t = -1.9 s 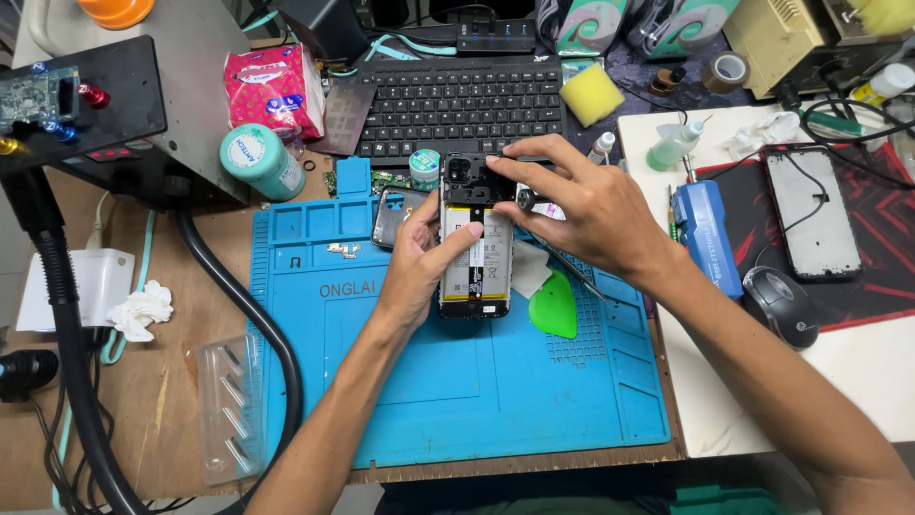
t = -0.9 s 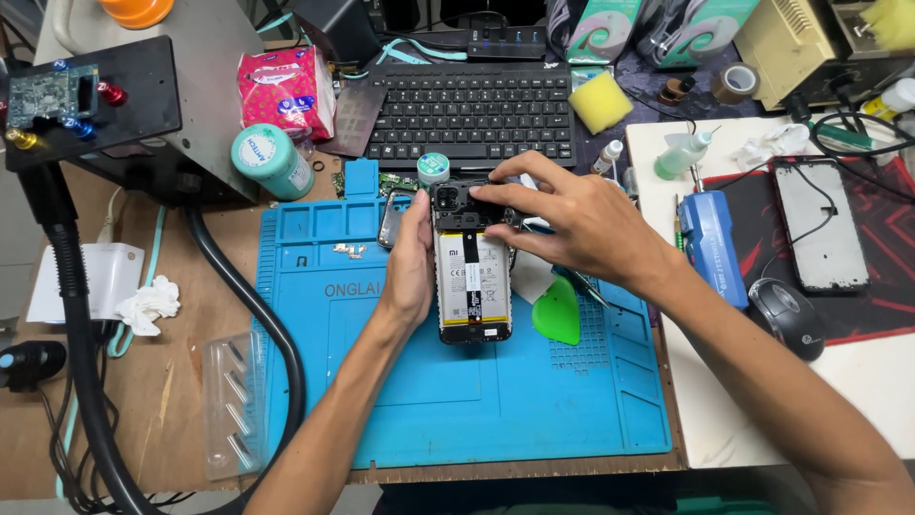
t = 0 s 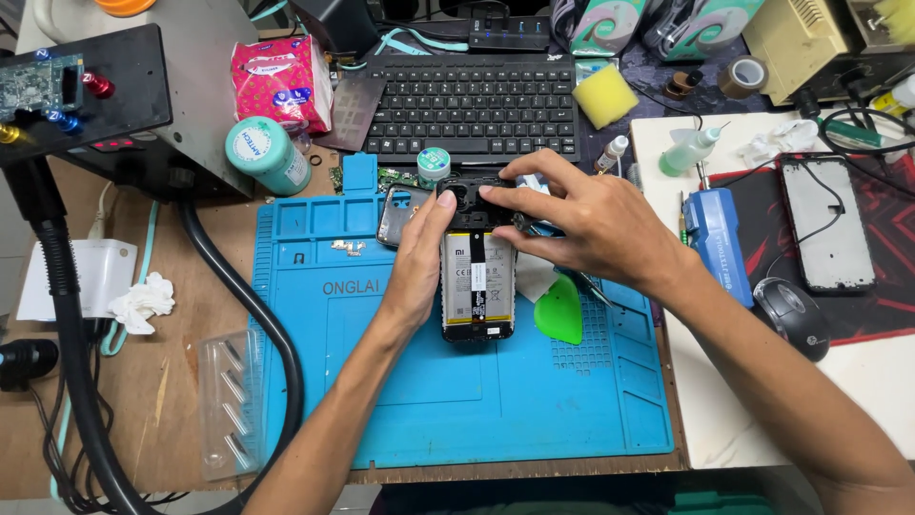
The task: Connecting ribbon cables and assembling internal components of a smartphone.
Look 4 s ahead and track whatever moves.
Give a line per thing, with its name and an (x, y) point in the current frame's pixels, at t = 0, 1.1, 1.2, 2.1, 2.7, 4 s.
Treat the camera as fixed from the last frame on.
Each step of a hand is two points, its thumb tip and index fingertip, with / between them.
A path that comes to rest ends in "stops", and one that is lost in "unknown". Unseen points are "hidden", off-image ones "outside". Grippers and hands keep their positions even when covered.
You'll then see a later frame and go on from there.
black plastic motherboard cover: (476, 205) (511, 148) (501, 152) (473, 202) (536, 124) (479, 197)
black precision screwdriver with silver cap: hidden (585, 171) (579, 174) (526, 221) (584, 180) (529, 212)
left hand: (459, 197)/(475, 167) (434, 196)/(466, 179) (446, 188)/(460, 172) (437, 194)/(466, 174) (440, 192)/(467, 169) (453, 196)/(472, 168)
right hand: (504, 225)/(491, 197) (539, 176)/(526, 139) (529, 188)/(519, 145) (501, 220)/(492, 196) (574, 120)/(529, 150) (505, 215)/(490, 186)

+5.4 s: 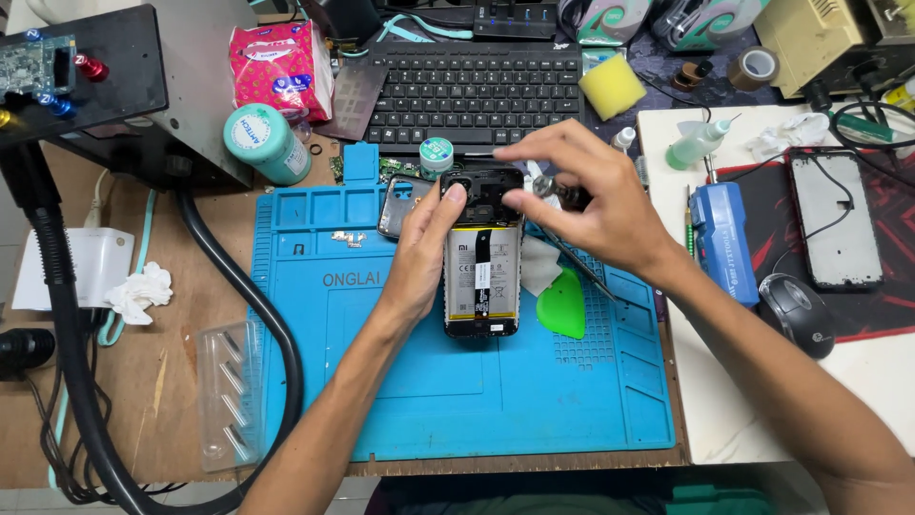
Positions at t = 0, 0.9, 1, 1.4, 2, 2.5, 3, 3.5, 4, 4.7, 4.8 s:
opened smartphone with exposed battery: (482, 255) (485, 265) (495, 264) (464, 244) (402, 210) (430, 233) (477, 256) stops
black plastic motherboard cover: (482, 195) (488, 203) (494, 203) (452, 181) (371, 152) (413, 167) (470, 190) (473, 189) (470, 189) (477, 195) (479, 195)
black precision screwdriver with silver cap: (558, 192) (564, 181) (571, 177) (561, 182) (514, 189) (541, 153) (560, 140) (555, 147) (556, 148) (542, 168) (542, 163)
left hand: (469, 190)/(482, 153) (483, 196)/(498, 180) (494, 205)/(504, 189) (454, 187)/(455, 177) (372, 153)/(368, 142) (415, 175)/(420, 160) (471, 206)/(494, 198) (498, 213)/(495, 194) (490, 207)/(491, 196) (501, 222)/(500, 212) (504, 222)/(502, 211)
right hand: (505, 197)/(498, 156) (516, 189)/(515, 200) (519, 186)/(521, 198) (536, 159)/(517, 152) (505, 187)/(503, 167) (542, 148)/(540, 132) (572, 126)/(565, 115) (559, 134)/(555, 119) (557, 137)/(555, 121) (530, 169)/(539, 136) (527, 166)/(536, 116)

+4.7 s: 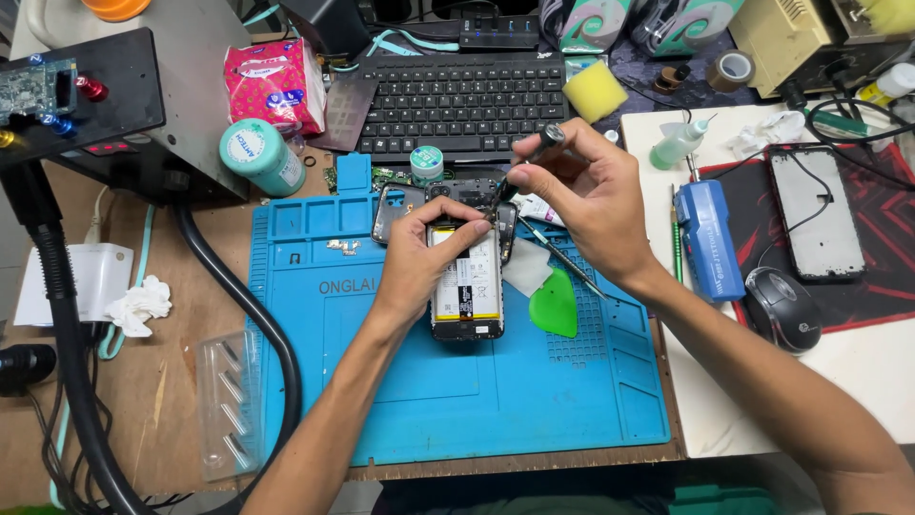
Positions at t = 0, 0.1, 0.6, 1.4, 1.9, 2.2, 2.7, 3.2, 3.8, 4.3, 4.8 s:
opened smartphone with exposed battery: (466, 263) (468, 263) (468, 264) (469, 267) (464, 265) (460, 263) (460, 262) (393, 224) (433, 244) (457, 259) (459, 262)
black plastic motherboard cover: (463, 199) (465, 199) (460, 201) (462, 205) (459, 204) (455, 201) (453, 202) (362, 168) (421, 184) (455, 197) (458, 197)
black precision screwdriver with silver cap: (523, 170) (522, 165) (501, 189) (503, 202) (494, 198) (498, 194) (490, 189) (503, 175) (520, 156) (521, 158) (516, 165)
left hand: (488, 224)/(486, 215) (490, 224)/(488, 214) (465, 209)/(482, 194) (470, 215)/(487, 191) (465, 212)/(482, 187) (460, 211)/(479, 186) (462, 210)/(479, 185) (367, 182)/(376, 152) (436, 198)/(448, 180) (477, 215)/(476, 202) (470, 208)/(477, 199)
right hand: (511, 172)/(519, 140) (508, 168)/(514, 121) (510, 208)/(519, 184) (491, 215)/(505, 197) (492, 199)/(502, 188) (499, 196)/(510, 182) (489, 203)/(500, 163) (502, 172)/(503, 149) (524, 148)/(528, 128) (527, 147)/(534, 126) (513, 163)/(521, 142)

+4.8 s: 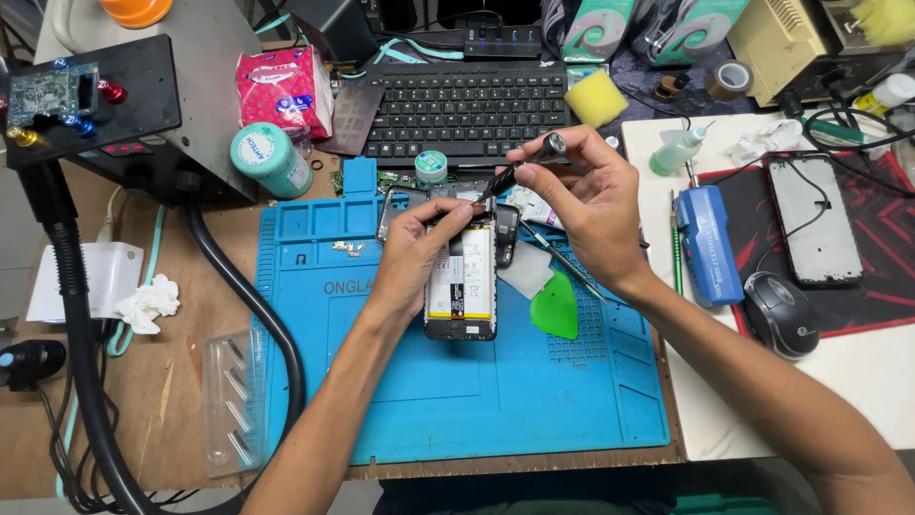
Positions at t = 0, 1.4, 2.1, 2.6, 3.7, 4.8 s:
opened smartphone with exposed battery: (462, 263) (475, 273) (477, 278) (475, 276) (471, 272) (450, 259)
black plastic motherboard cover: (462, 200) (481, 216) (484, 223) (481, 219) (478, 217) (450, 204)
black precision screwdriver with silver cap: (519, 169) (520, 174) (515, 187) (518, 180) (514, 179) (550, 151)
left hand: (473, 211)/(480, 202) (474, 209)/(476, 163) (464, 211)/(464, 159) (466, 213)/(465, 158) (458, 211)/(455, 154) (460, 201)/(470, 184)
right hand: (516, 167)/(524, 146) (523, 183)/(539, 164) (506, 198)/(518, 184) (517, 183)/(531, 174) (507, 200)/(536, 172) (536, 165)/(544, 128)

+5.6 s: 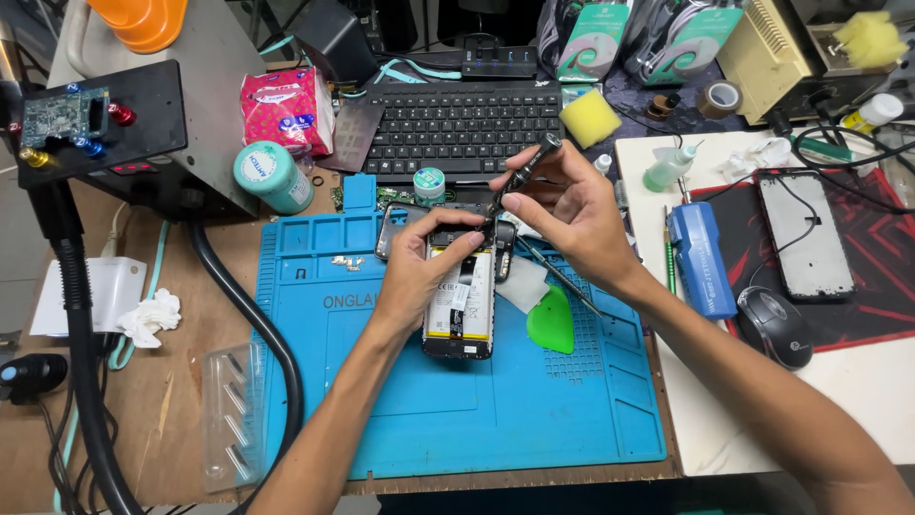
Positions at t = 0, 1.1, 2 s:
opened smartphone with exposed battery: (462, 285) (466, 288) (481, 314)
black plastic motherboard cover: (463, 229) (467, 233) (497, 260)
black precision screwdriver with silver cap: (523, 175) (521, 182) (496, 216)
left hand: (480, 234)/(480, 212) (486, 238)/(487, 215) (489, 244)/(484, 184)
right hand: (505, 201)/(509, 161) (500, 206)/(508, 169) (493, 235)/(515, 206)

